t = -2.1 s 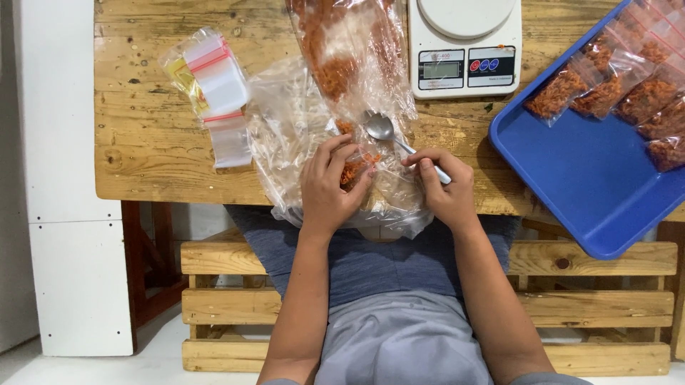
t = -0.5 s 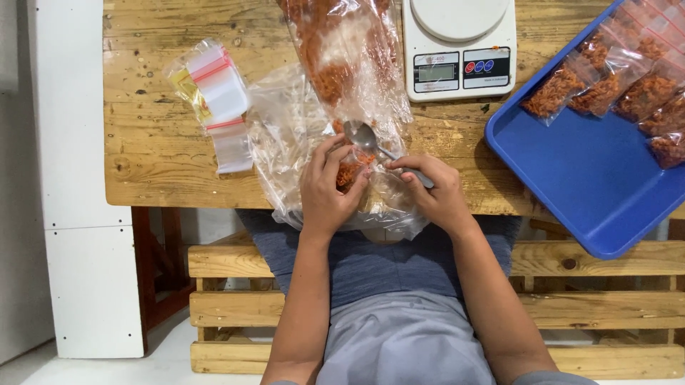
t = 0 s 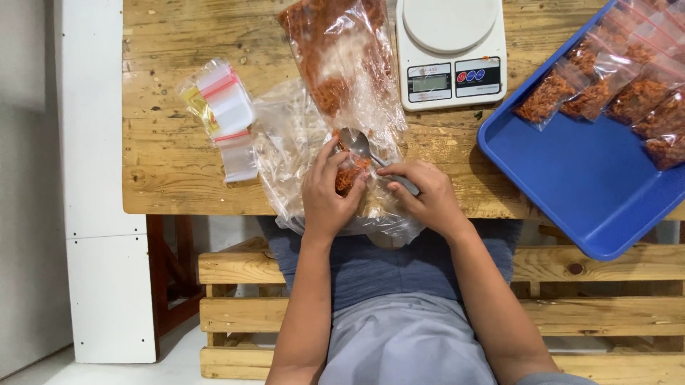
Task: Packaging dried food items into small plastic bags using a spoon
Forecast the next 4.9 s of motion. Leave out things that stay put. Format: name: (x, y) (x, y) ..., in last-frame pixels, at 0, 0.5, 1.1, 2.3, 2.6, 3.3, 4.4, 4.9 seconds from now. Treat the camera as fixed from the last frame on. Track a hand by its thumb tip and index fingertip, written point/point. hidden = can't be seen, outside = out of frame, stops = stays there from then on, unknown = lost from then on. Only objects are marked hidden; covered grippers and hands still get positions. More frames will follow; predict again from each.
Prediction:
metal spoon: (379, 161) (382, 171) (380, 172) (381, 158) (382, 159) (421, 146) (414, 161) (418, 140)
small zip bag of orange dried food: (350, 176) (345, 187) (347, 186) (351, 172) (354, 170) (351, 166) (358, 167) (360, 167)
left hand: (366, 174)/(350, 154) (362, 182)/(343, 166) (366, 185)/(347, 166) (370, 171)/(353, 151) (374, 169)/(356, 149) (370, 166)/(354, 148) (381, 173)/(364, 148) (380, 174)/(364, 152)
right hand: (386, 183)/(380, 172) (387, 192)/(379, 182) (386, 193)/(379, 183) (390, 178)/(380, 169) (392, 180)/(380, 170) (452, 152)/(433, 155) (456, 173)/(434, 170) (425, 159)/(415, 155)

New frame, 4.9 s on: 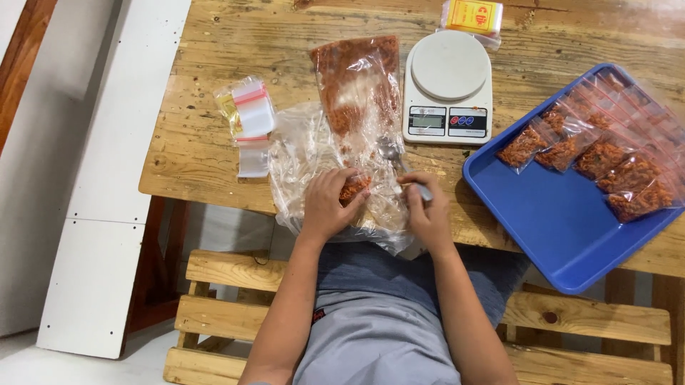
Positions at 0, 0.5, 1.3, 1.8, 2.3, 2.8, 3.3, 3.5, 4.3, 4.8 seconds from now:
metal spoon: (405, 170) (411, 171) (399, 164) (396, 164) (398, 163) (392, 159) stops
left hand: (370, 196)/(358, 176) (370, 194)/(358, 174) (371, 194)/(358, 175) (369, 195)/(358, 175) (361, 189)/(356, 175) (369, 206)/(363, 179) stops
right hand: (409, 187)/(400, 182) (425, 186)/(411, 185) (404, 188)/(398, 163) (412, 185)/(401, 162) (400, 190)/(395, 172) (395, 197)/(397, 181) (380, 204)/(387, 181) (417, 174)/(419, 154) (426, 142)/(451, 120) (380, 185)/(390, 163)

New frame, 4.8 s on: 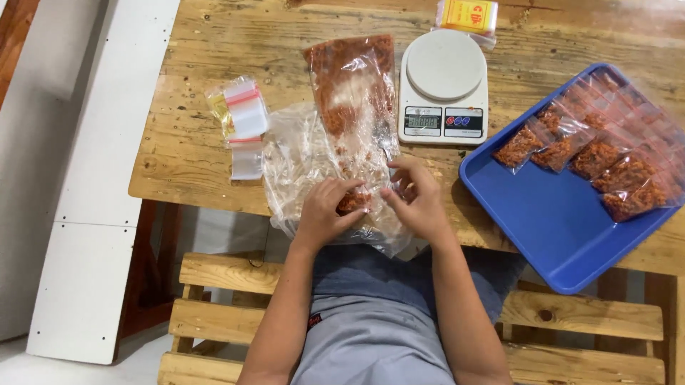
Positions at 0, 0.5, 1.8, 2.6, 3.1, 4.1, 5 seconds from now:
small zip bag of orange dried food: (352, 201) (356, 196) (439, 84) (439, 84) (439, 84) (342, 198) (344, 198)
left hand: (366, 211)/(363, 184) (369, 214)/(356, 179) (370, 211)/(361, 185) (369, 205)/(365, 188) (370, 204)/(364, 189) (359, 203)/(349, 187) (364, 204)/(348, 195)
right hand: (376, 188)/(386, 165) (384, 194)/(381, 183) (431, 116)/(442, 89) (398, 168)/(398, 163) (431, 120)/(442, 98) (366, 195)/(372, 181) (393, 170)/(397, 166)

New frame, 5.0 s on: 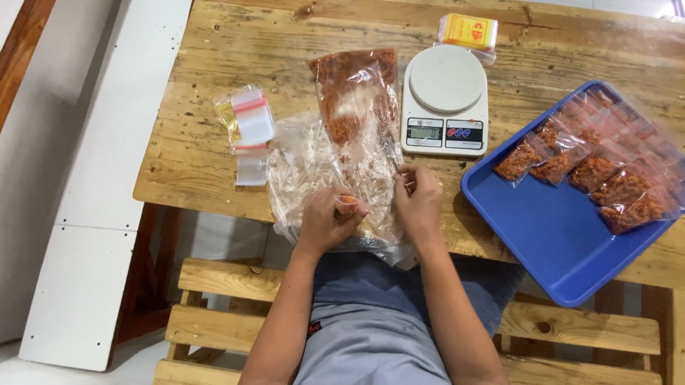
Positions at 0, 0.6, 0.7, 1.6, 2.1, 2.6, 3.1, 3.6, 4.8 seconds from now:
metal spoon: (395, 165) (386, 145) (381, 142) (399, 166) (404, 175) (402, 180) (420, 188) (391, 200) (390, 186)
small zip bag of orange dried food: (347, 205) (347, 208) (346, 207) (336, 201) (334, 198) (346, 201) (341, 202) (349, 203) (348, 202)
left hand: (367, 212)/(351, 203) (368, 214)/(358, 201) (369, 215)/(359, 201) (356, 206)/(338, 178) (362, 205)/(337, 176) (371, 216)/(353, 187) (363, 202)/(346, 192) (372, 211)/(355, 188) (372, 207)/(354, 188)
right hand: (395, 179)/(399, 175) (385, 162)/(388, 161) (376, 163)/(379, 160) (407, 176)/(407, 169) (418, 179)/(411, 185) (432, 177)/(414, 185) (469, 183)/(446, 193) (420, 194)/(406, 204) (407, 187)/(400, 189)

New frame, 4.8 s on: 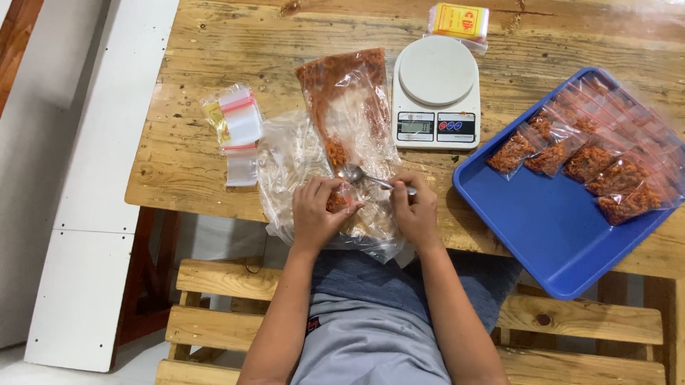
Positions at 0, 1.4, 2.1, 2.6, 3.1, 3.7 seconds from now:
metal spoon: (380, 183) (409, 190) (378, 198) (392, 195) (383, 198) (402, 169)
right hand: (397, 183)/(390, 185) (456, 183)/(436, 189) (407, 192)/(395, 196) (430, 201)/(406, 195) (419, 205)/(399, 198) (428, 182)/(418, 177)

